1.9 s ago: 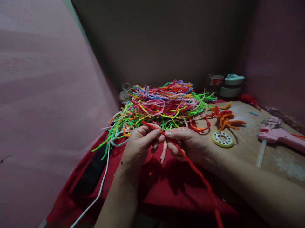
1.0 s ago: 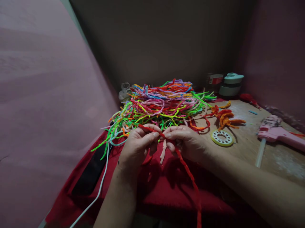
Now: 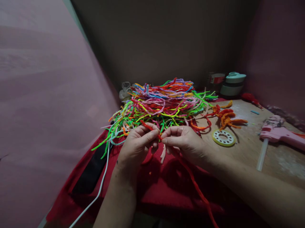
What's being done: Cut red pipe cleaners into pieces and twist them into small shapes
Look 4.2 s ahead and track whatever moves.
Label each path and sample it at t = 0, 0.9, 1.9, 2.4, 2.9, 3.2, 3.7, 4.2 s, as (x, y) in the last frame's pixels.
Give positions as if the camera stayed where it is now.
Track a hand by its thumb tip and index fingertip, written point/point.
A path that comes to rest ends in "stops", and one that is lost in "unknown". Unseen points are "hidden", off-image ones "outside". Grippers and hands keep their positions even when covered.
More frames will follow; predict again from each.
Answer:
red pipe cleaner: (177, 157) (182, 158) (173, 126) (158, 115) (160, 114) (159, 114) (156, 116) (160, 115)
left hand: (164, 129)/(161, 130) (165, 135)/(165, 126) (176, 139)/(182, 135) (166, 117)/(168, 115) (175, 118)/(176, 120) (171, 116)/(170, 116) (170, 121)/(169, 119) (175, 123)/(173, 125)
right hand: (166, 141)/(167, 140) (166, 140)/(168, 143) (180, 113)/(181, 115) (174, 124)/(171, 118) (172, 127)/(169, 117) (174, 123)/(175, 120) (171, 129)/(175, 128) (169, 131)/(174, 129)

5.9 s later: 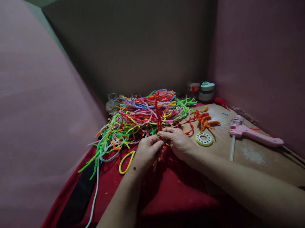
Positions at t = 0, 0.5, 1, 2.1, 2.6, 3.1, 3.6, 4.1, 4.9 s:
red pipe cleaner: (159, 123) (154, 125) (158, 131) (151, 143) (154, 144) (156, 143) (154, 136) (151, 138) (149, 135)
left hand: (170, 139)/(167, 147) (159, 132)/(158, 132) (159, 136)/(161, 133) (156, 139)/(152, 146) (157, 143)/(154, 136) (155, 141)/(157, 140) (160, 138)/(158, 145) (154, 136)/(154, 139) (150, 134)/(149, 139)
right hand: (162, 133)/(166, 135) (160, 136)/(163, 138) (161, 139)/(163, 141) (162, 142)/(161, 146) (158, 142)/(158, 144) (161, 142)/(161, 144) (162, 142)/(162, 148) (159, 143)/(158, 145) (160, 136)/(161, 140)

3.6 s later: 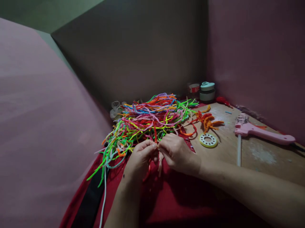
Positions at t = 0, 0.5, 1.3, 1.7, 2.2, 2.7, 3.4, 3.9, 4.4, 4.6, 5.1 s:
red pipe cleaner: (156, 141) (154, 143) (152, 141) (154, 138) (155, 138) (154, 138) (155, 138) (154, 144) (156, 147) stops
left hand: (162, 143)/(161, 150) (156, 141)/(157, 144) (152, 139)/(152, 145) (157, 141)/(155, 144) (159, 142)/(156, 145) (159, 142)/(156, 145) (159, 143)/(156, 145) (160, 145)/(158, 149) (160, 145)/(159, 149) (160, 144)/(158, 148) (158, 142)/(155, 148)
right hand: (164, 147)/(165, 153) (162, 148)/(161, 150) (162, 140)/(163, 145) (163, 144)/(163, 143) (163, 144)/(164, 143) (160, 141)/(163, 144) (161, 143)/(162, 142) (163, 144)/(157, 144) (161, 148)/(160, 153) stops

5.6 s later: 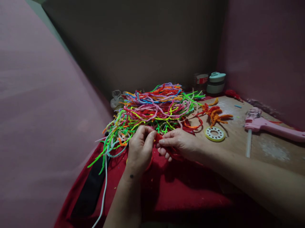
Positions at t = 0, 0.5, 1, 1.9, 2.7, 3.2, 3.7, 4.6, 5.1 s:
red pipe cleaner: (159, 137) (161, 136) (166, 120) (181, 190) (184, 149) (165, 122) (163, 133) stops
small pale pink twisted piece: (166, 153) (169, 152) (171, 152) (211, 105) hidden hidden hidden hidden hidden
left hand: (160, 131)/(158, 134) (163, 130)/(165, 132) (167, 146)/(164, 149) (200, 108)/(199, 108) (210, 93)/(209, 94) (166, 112)/(170, 112) (167, 127)/(168, 129) (168, 125)/(169, 127) (169, 127)/(169, 130)
right hand: (163, 142)/(164, 147) (162, 139)/(168, 148) (169, 125)/(169, 130) (203, 203)/(189, 202) (209, 158)/(188, 163) (171, 126)/(171, 132) (165, 137)/(168, 142) (164, 131)/(168, 139) (163, 134)/(165, 137)

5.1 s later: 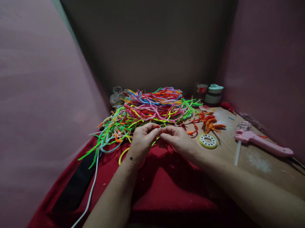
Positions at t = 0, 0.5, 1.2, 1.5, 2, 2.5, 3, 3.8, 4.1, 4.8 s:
red pipe cleaner: (161, 132) (162, 132) (161, 131) (160, 130) (160, 132) (161, 132) (162, 135) (162, 141) (166, 127) (169, 125)
left hand: (167, 128)/(166, 131) (164, 125)/(166, 128) (167, 128)/(165, 130) (167, 131)/(166, 131) (165, 133)/(165, 133) (166, 133)/(166, 132) (169, 131)/(166, 132) (168, 129)/(166, 131) (169, 132)/(168, 137) (172, 134)/(170, 143)
right hand: (161, 134)/(162, 137) (162, 135)/(167, 139) (162, 135)/(170, 141) (163, 135)/(167, 142) (163, 136)/(168, 143) (163, 137)/(168, 142) (163, 141)/(165, 145) (162, 138)/(171, 145) (166, 128)/(170, 133) (169, 124)/(168, 128)

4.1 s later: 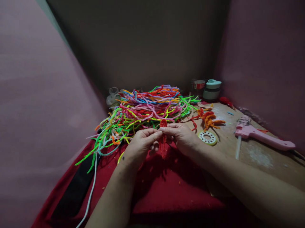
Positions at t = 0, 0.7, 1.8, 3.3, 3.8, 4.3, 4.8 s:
left hand: (166, 132)/(166, 137) (170, 134)/(168, 143) (172, 135)/(171, 152) (166, 136)/(171, 136) (164, 134)/(165, 134) (160, 137)/(163, 137) (161, 139)/(165, 142)
right hand: (163, 128)/(168, 133) (166, 124)/(165, 128) (164, 128)/(169, 134) (166, 127)/(168, 131) (165, 132)/(166, 133) (163, 133)/(167, 136) (165, 137)/(169, 139)

